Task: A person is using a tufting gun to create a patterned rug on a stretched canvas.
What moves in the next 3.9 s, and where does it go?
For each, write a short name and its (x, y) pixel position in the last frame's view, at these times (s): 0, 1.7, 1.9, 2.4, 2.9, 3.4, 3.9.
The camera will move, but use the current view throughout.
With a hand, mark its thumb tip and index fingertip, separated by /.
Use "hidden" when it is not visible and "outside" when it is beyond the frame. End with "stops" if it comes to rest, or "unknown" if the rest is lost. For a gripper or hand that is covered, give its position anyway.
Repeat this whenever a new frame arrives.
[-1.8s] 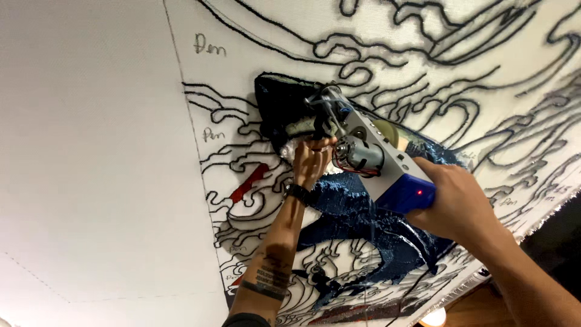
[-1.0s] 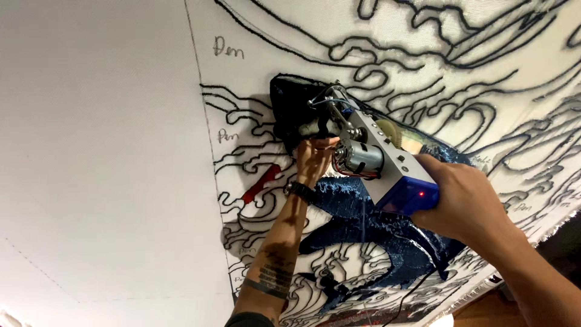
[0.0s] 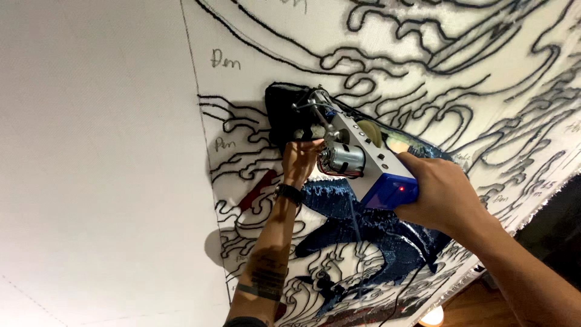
white and blue tufting gun: (360, 153) (354, 149) (353, 148) (345, 145) (332, 133) (328, 127) (335, 127)
left hand: (299, 144)/(312, 145) (287, 141)/(297, 147) (290, 136)/(301, 138) (285, 132)/(310, 121) (303, 121)/(297, 123) (307, 116)/(312, 122) (311, 119)/(305, 115)
right hand: (400, 205)/(399, 179) (394, 204)/(388, 175) (391, 201)/(384, 164) (380, 192)/(375, 166) (354, 174)/(356, 151) (351, 163)/(344, 123) (350, 157)/(348, 124)

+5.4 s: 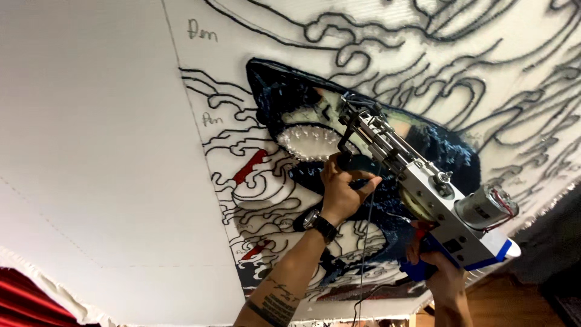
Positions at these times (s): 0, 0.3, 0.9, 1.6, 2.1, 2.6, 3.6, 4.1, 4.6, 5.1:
white and blue tufting gun: (425, 186) (435, 189) (434, 177) (419, 163) (406, 144) (398, 141) (399, 134) (400, 135) (396, 139) (392, 133)
left hand: (378, 180)/(375, 179) (381, 187)/(378, 185) (386, 178)/(375, 160) (385, 168)/(375, 148) (380, 157)/(367, 132) (354, 139)/(371, 130) (372, 141)/(349, 111) (344, 127)/(360, 130) (332, 126)/(348, 126) (343, 131)/(352, 126)
right hand: (422, 253)/(415, 223) (430, 256)/(422, 226) (436, 243)/(434, 234) (431, 223)/(444, 207) (445, 199)/(437, 164) (443, 187)/(435, 149) (436, 193)/(440, 179) (428, 190)/(440, 188) (422, 199)/(428, 191) (418, 190)/(417, 173)

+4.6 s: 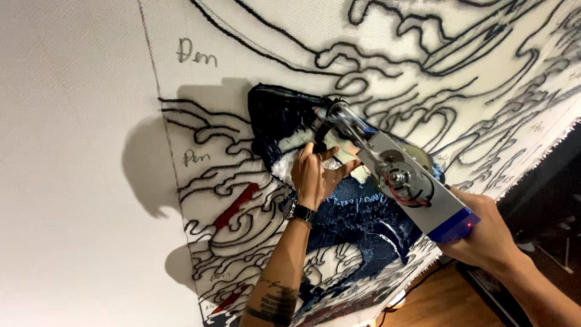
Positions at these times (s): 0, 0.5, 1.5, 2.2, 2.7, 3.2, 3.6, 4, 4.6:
white and blue tufting gun: (398, 169) (392, 163) (388, 160) (383, 158) (375, 156) (370, 154) (368, 155) (365, 153) (365, 151)
left hand: (321, 154)/(336, 153) (328, 158)/(340, 153) (346, 154)/(328, 139) (337, 150)/(320, 139) (332, 147)/(313, 139) (324, 143)/(300, 137) (317, 142)/(297, 144) (316, 144)/(297, 133) (316, 141)/(297, 137)
right hand: (440, 230)/(446, 222) (442, 223)/(436, 206) (435, 217)/(435, 201) (429, 219)/(423, 198) (419, 218)/(409, 187) (413, 213)/(403, 190) (410, 217)/(404, 188) (405, 212)/(396, 187) (402, 213)/(398, 188)

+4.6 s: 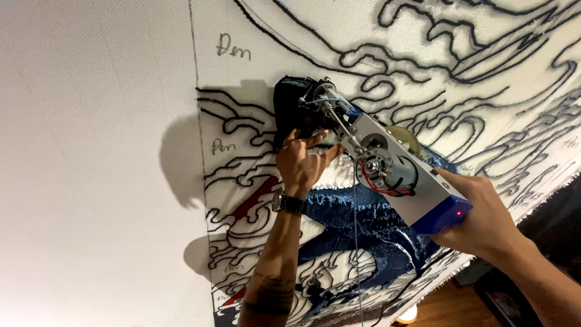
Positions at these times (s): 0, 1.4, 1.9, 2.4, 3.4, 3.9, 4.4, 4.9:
white and blue tufting gun: (388, 158) (391, 178) (448, 216) (466, 227) (459, 198) (446, 166) (412, 152) (410, 147)
left hand: (338, 145)/(319, 140) (341, 159)/(333, 143) (389, 191)/(377, 187) (399, 207)/(386, 206) (411, 217)/(390, 191) (399, 189)/(373, 176) (360, 167)/(366, 159) (370, 154)/(351, 140)
right hand: (423, 222)/(420, 197) (443, 242)/(432, 184) (448, 283)/(439, 262) (460, 297)/(441, 269) (473, 276)/(451, 241) (461, 234)/(450, 203) (453, 216)/(440, 182) (453, 201)/(458, 191)

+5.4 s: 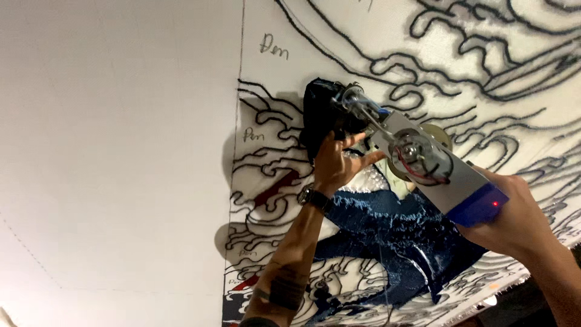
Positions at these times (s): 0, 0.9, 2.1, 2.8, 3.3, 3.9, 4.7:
white and blue tufting gun: (419, 157) (410, 154) (390, 153) (384, 150) (409, 175) (438, 235) (465, 246)
left hand: (380, 156)/(362, 133) (374, 155)/(359, 129) (355, 150)/(344, 127) (350, 147)/(341, 128) (348, 168)/(344, 164) (375, 208)/(369, 205) (350, 136)/(337, 132)
right hand: (460, 217)/(463, 202) (457, 216)/(459, 200) (426, 218)/(424, 192) (428, 217)/(420, 192) (423, 235)/(434, 215) (429, 285)/(421, 282) (453, 320)/(444, 289)

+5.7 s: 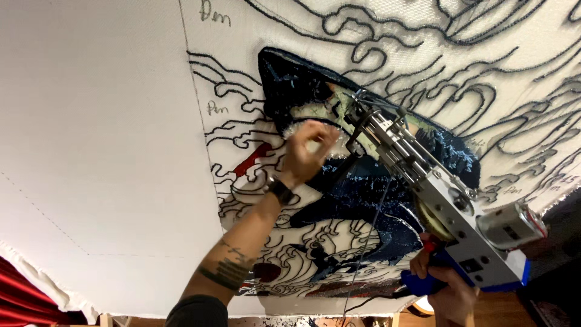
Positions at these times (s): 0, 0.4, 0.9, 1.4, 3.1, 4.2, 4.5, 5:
white and blue tufting gun: (442, 195) (422, 175) (426, 168) (427, 163) (411, 143) (397, 141) stops
left hand: (334, 136)/(329, 145) (369, 167)/(364, 155) (374, 158)/(375, 155) (386, 164)/(375, 147) (364, 136)/(365, 122) (358, 129)/(355, 125) (356, 126)/(356, 126) (351, 122)/(349, 125)
right hand: (435, 266)/(423, 235) (423, 247)/(409, 220) (430, 239)/(413, 212) (430, 235)/(447, 209) (451, 199)/(446, 165) (420, 198)/(431, 187) (420, 201)/(422, 181) (419, 200)/(423, 185)

